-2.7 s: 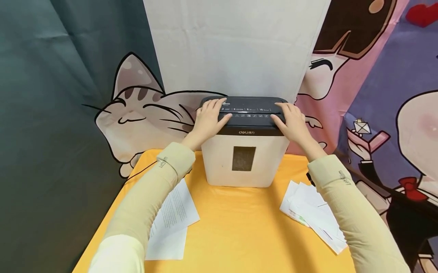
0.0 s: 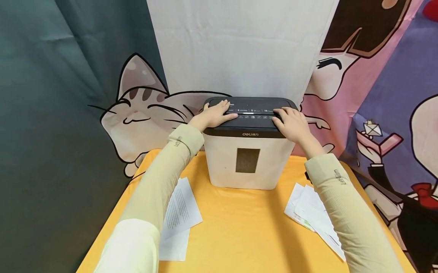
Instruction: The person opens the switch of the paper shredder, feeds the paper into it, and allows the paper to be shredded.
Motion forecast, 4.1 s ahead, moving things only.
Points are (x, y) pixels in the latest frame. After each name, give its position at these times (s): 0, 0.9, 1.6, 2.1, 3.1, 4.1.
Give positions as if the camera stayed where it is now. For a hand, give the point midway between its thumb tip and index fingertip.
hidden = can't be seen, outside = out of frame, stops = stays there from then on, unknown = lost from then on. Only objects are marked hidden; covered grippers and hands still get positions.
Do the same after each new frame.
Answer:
left hand: (233, 108) (230, 107) (232, 107) (231, 106) (228, 109) (199, 137)

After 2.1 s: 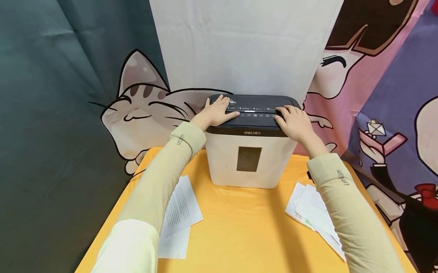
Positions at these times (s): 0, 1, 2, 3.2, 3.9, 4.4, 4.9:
left hand: (233, 105) (231, 107) (200, 135) (179, 180) (176, 188) (171, 192) (166, 193)

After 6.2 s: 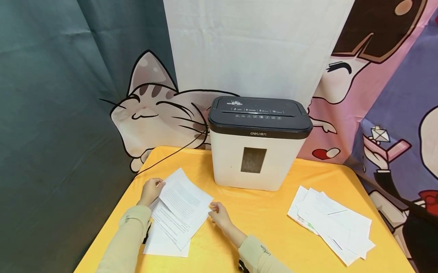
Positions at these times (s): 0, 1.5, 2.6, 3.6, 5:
white printed paper sheet: (185, 199) (209, 192) (227, 184) (241, 168) (255, 135)
left hand: (162, 184) (186, 191) (203, 183) (213, 165) (220, 133)
right hand: (209, 210) (224, 198) (244, 186) (260, 169) (280, 137)

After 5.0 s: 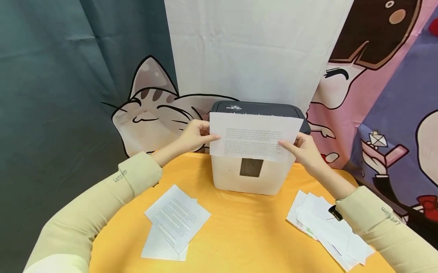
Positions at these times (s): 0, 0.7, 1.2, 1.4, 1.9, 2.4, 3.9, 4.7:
white printed paper sheet: (253, 137) (259, 116) (263, 102) (264, 99) (265, 99) (263, 103) (261, 110) (259, 112)
left hand: (219, 136) (223, 114) (228, 101) (229, 99) (227, 99) (232, 98) (230, 108) (226, 109)
right hand: (278, 140) (287, 119) (292, 104) (294, 102) (295, 103) (292, 103) (292, 110) (290, 113)

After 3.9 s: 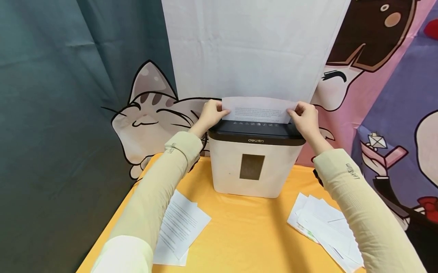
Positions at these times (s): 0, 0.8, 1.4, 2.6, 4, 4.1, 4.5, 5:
left hand: (228, 110) (224, 112) (230, 112) (211, 136) (177, 184) (176, 187) (172, 195) (171, 195)
right hand: (290, 112) (288, 115) (286, 118) (274, 149) (241, 198) (238, 200) (224, 212) (216, 216)

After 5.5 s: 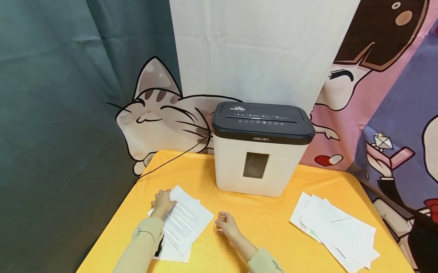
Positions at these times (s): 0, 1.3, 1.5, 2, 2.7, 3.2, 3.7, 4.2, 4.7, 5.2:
white printed paper sheet: (182, 219) (190, 216) (193, 214) (199, 213) (211, 212) (220, 204) (230, 198) (238, 192) (249, 179) (258, 159)
left hand: (172, 197) (176, 195) (177, 194) (181, 193) (190, 196) (200, 195) (207, 193) (210, 188) (216, 176) (221, 156)
right hand: (217, 218) (221, 216) (222, 215) (220, 213) (227, 211) (237, 204) (247, 197) (258, 190) (270, 178) (282, 159)

